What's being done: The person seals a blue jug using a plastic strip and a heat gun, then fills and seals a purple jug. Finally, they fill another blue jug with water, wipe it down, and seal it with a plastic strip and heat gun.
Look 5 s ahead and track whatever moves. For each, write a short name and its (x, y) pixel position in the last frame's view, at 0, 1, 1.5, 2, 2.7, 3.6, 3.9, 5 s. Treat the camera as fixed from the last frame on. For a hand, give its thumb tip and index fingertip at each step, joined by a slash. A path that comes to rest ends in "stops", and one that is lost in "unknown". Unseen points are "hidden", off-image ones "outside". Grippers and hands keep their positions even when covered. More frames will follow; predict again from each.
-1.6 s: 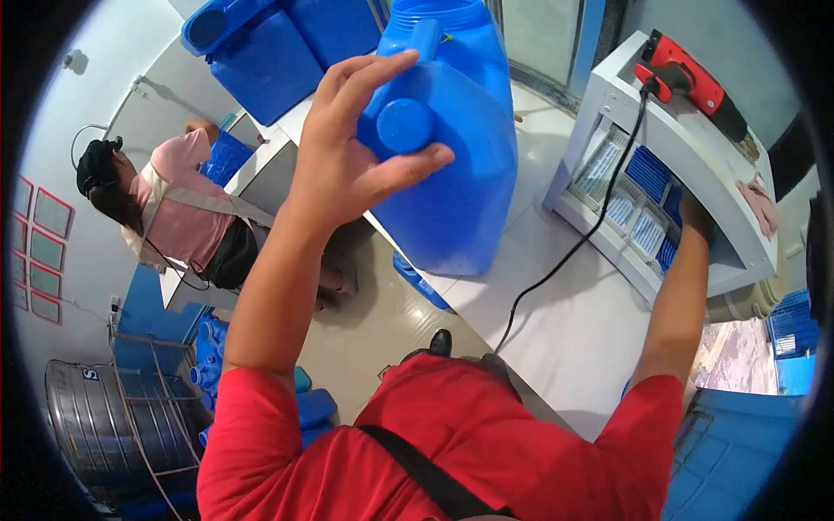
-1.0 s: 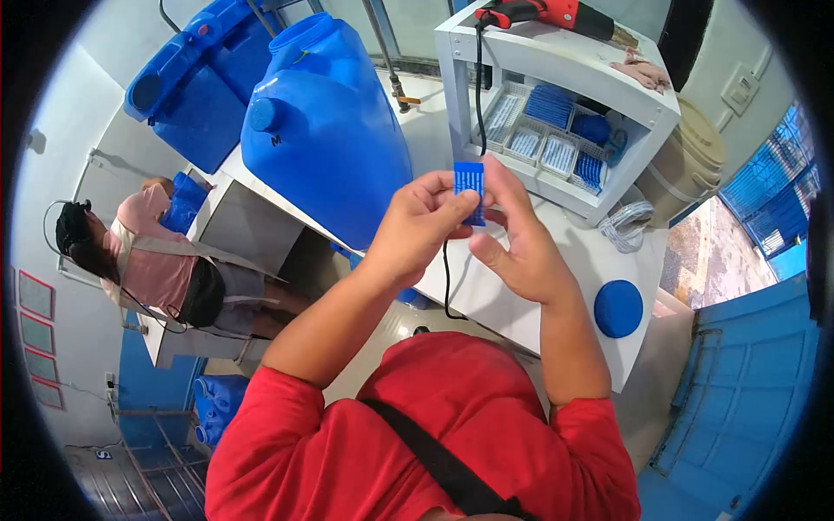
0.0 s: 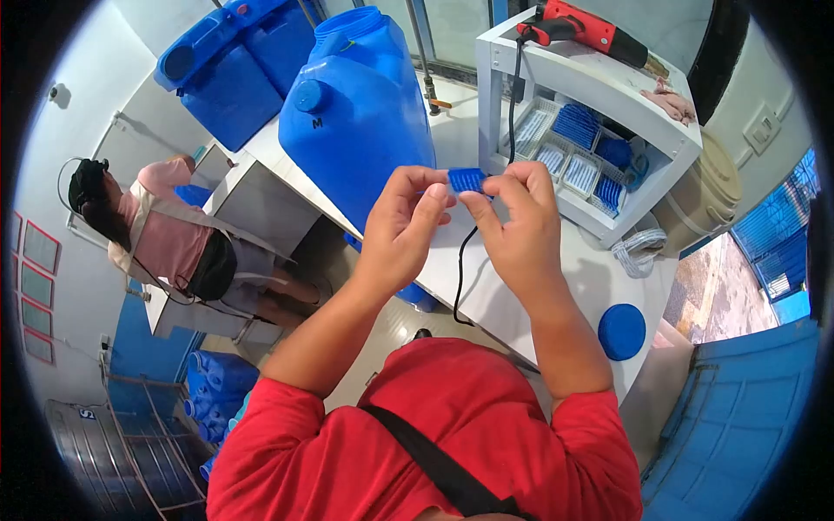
blue plastic seal strip: (467, 180) (445, 200) (473, 189) (297, 114) (299, 98) (301, 95) stops
red and black heat gun: (586, 31) (586, 31) (586, 31) (586, 31) outside (524, 223) (522, 199) (538, 127)
left hand: (443, 195)/(444, 179) (445, 196)/(449, 188) (454, 180)/(447, 175) (282, 120)/(287, 106) (320, 106)/(299, 59) (306, 118)/(314, 37) (314, 128)/(301, 37) (312, 118)/(302, 64)
right hand: (467, 199)/(486, 197) (461, 242)/(463, 225) (492, 200)/(492, 200) (496, 19)/(517, 21) outside (487, 307)/(486, 280) (501, 277)/(495, 221) (531, 203)/(512, 150)

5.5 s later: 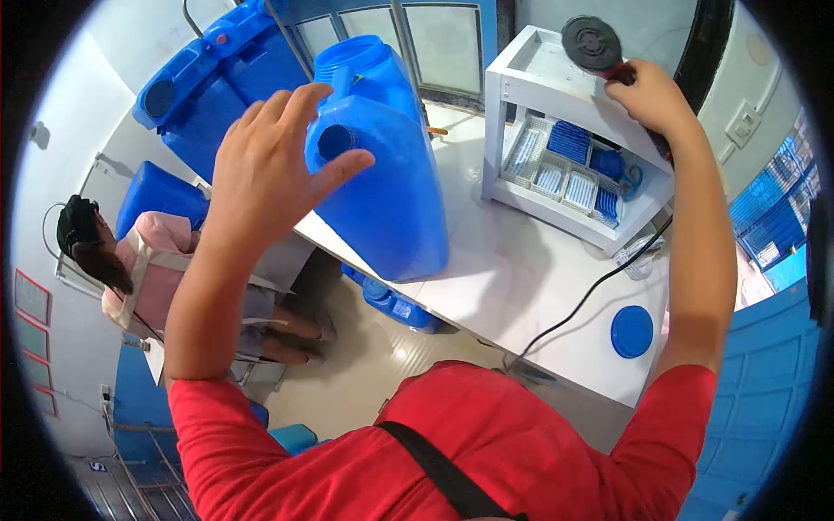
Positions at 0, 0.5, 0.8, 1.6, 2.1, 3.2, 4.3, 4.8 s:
red and black heat gun: (602, 55) (607, 98) (607, 98) (607, 98) (607, 98) (607, 98) (681, 103) (584, 270)
white printed plastic seal strip: hidden hidden hidden (508, 225) (504, 262) (482, 269) (417, 265) (419, 265)
left hand: (334, 155)/(334, 97) (355, 85)/(336, 96) (296, 101)/(306, 85) (467, 233)/(480, 231) (496, 257)/(500, 243) (471, 268)/(463, 256) (421, 274)/(405, 266) (431, 278)/(412, 260)
right hand: (609, 86)/(619, 78) (551, 74)/(563, 65) (582, 162)/(582, 160) (513, 238)/(508, 216) (535, 263)/(538, 263) (498, 281)/(494, 284) (724, 146)/(661, 103) (582, 321)/(577, 305)

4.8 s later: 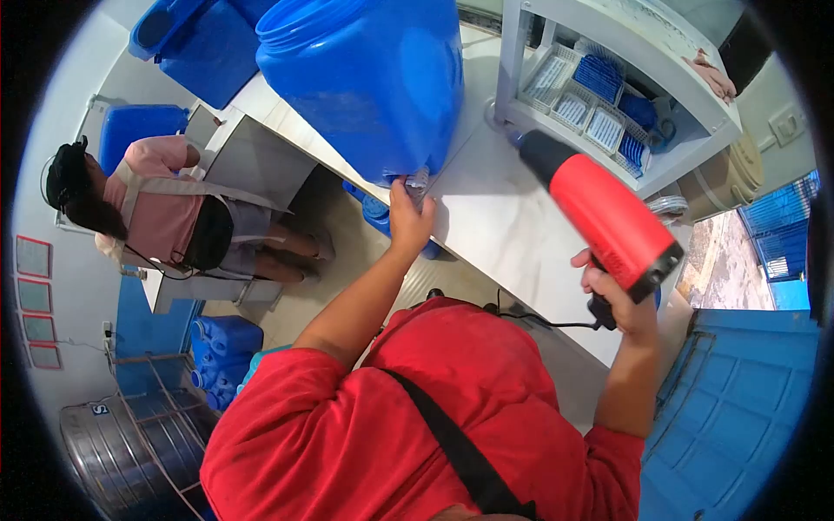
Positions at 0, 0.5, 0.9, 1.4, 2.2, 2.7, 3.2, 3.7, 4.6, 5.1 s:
blue water jug: (365, 81) (365, 81) (365, 81) (365, 81) (365, 81) (347, 36) (351, 19) (362, 28) stops
red and black heat gun: (602, 215) (521, 218) (528, 223) (577, 208) outside stops
white printed plastic seal strip: (417, 184) (417, 182) (415, 183) (407, 114) stops
round blue jug lid: (638, 297) (638, 297) (638, 297) (638, 297) (638, 297) (638, 297) (638, 297) (638, 297) (481, 142) (454, 134)
left hand: (427, 198)/(408, 177) (424, 194)/(407, 177) (411, 207)/(395, 179) (389, 194)/(354, 179) (376, 34)/(239, 21) (352, 98)/(274, 64) (365, 74)/(299, 46) (375, 132)/(352, 108) (440, 154)/(441, 140) (450, 186)/(448, 145)
right hand: (591, 275)/(587, 255) (523, 267)/(516, 251) (529, 266)/(521, 261) (591, 271)/(570, 241) outside (418, 30)/(427, 31) outside (671, 249)/(679, 254) (447, 190)/(471, 161) (543, 309)/(547, 288)

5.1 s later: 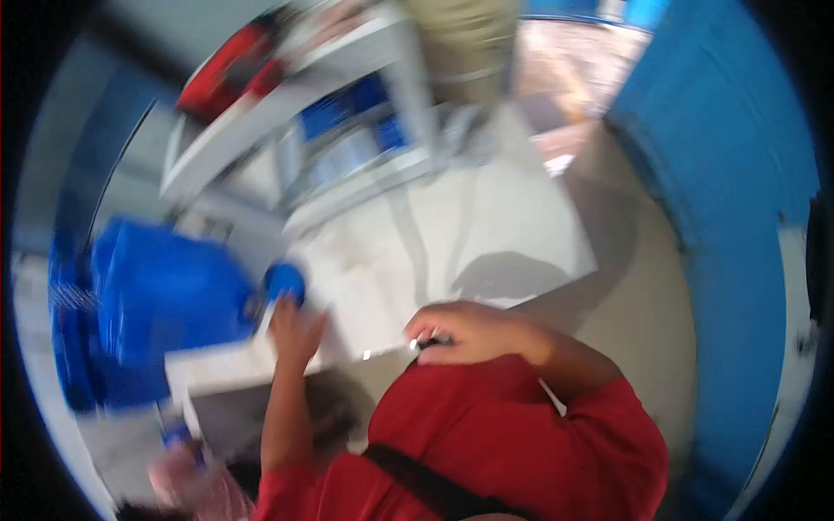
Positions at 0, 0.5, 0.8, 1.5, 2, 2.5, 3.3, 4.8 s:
purple water jug: hidden (569, 487) (569, 487) (569, 487) (569, 487) (569, 487) (604, 457) (640, 404)
round purple jug lid: hidden (583, 514) (583, 514) (583, 514) (583, 514) (583, 514) (642, 471) (474, 380)
left hand: (321, 316)/(290, 294) (392, 346)/(398, 334) (487, 378)/(490, 358) (582, 408)/(591, 392) (628, 380)/(628, 365) (681, 371)/(679, 365) (688, 436)/(689, 436) (508, 419)/(477, 349)
right hand: (429, 357)/(420, 336) (594, 372)/(593, 372) (509, 476)/(508, 478) (475, 477)/(468, 478) (566, 483)/(560, 481) (583, 491)/(576, 495) (628, 484)/(623, 487) (662, 368)/(665, 364)

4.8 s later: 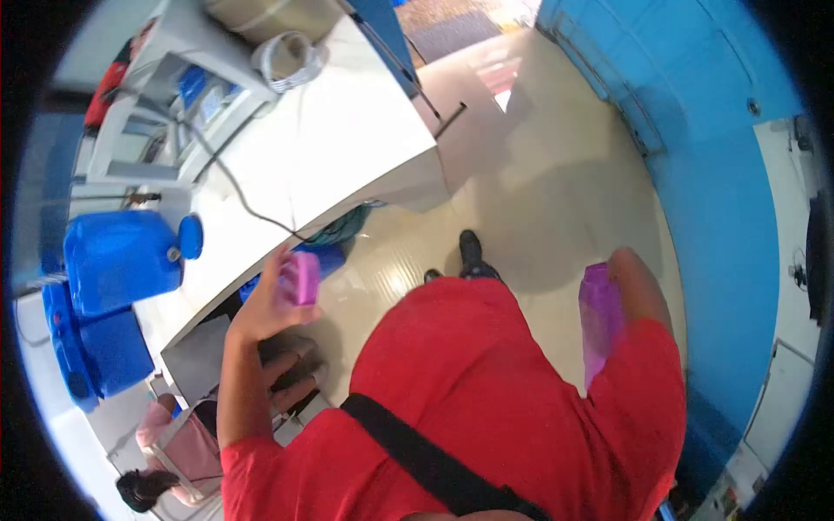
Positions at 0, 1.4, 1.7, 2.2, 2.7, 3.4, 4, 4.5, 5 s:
purple water jug: (602, 323) (637, 132) (523, 66) (317, 86) (239, 85) (222, 79) (216, 63) (213, 116) (213, 116)
round purple jug lid: (301, 279) (525, 17) outside hidden outside outside outside outside outside
blue plastic seal strip: hidden hidden hidden hidden hidden hidden hidden (98, 186) (78, 275)
left hand: (318, 315)/(289, 244) (518, 118)/outside unknown
right hand: (611, 276)/(616, 271) (627, 167)/(638, 82) (422, 37)/outside outside (112, 64)/(150, 21) (117, 43)/(150, 12) (107, 48)/(135, 15) unknown

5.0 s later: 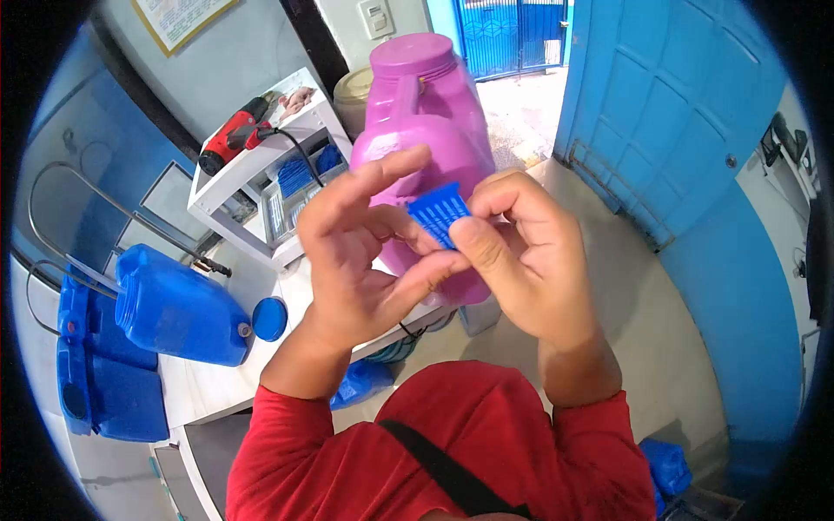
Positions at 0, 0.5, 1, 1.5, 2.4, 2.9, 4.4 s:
red and black heat gun: (235, 134) (235, 134) (235, 134) (235, 134) (234, 144) (152, 131) (581, 306)
blue plastic seal strip: (440, 215) (531, 275) (433, 151) (377, 183) (404, 173) stops
left hand: (456, 266)/(374, 174) (502, 255)/(493, 221) (419, 219)/(341, 151) (253, 146)/(229, 140) (213, 162)/(231, 161) (238, 223)/(211, 201) (357, 192)/(394, 115)
right hand: (454, 233)/(464, 216) (557, 291)/(572, 271) (443, 172)/(463, 157) (371, 208)/(365, 171) (386, 247)/(404, 150) (428, 320)/(458, 215) (557, 384)/(555, 345)

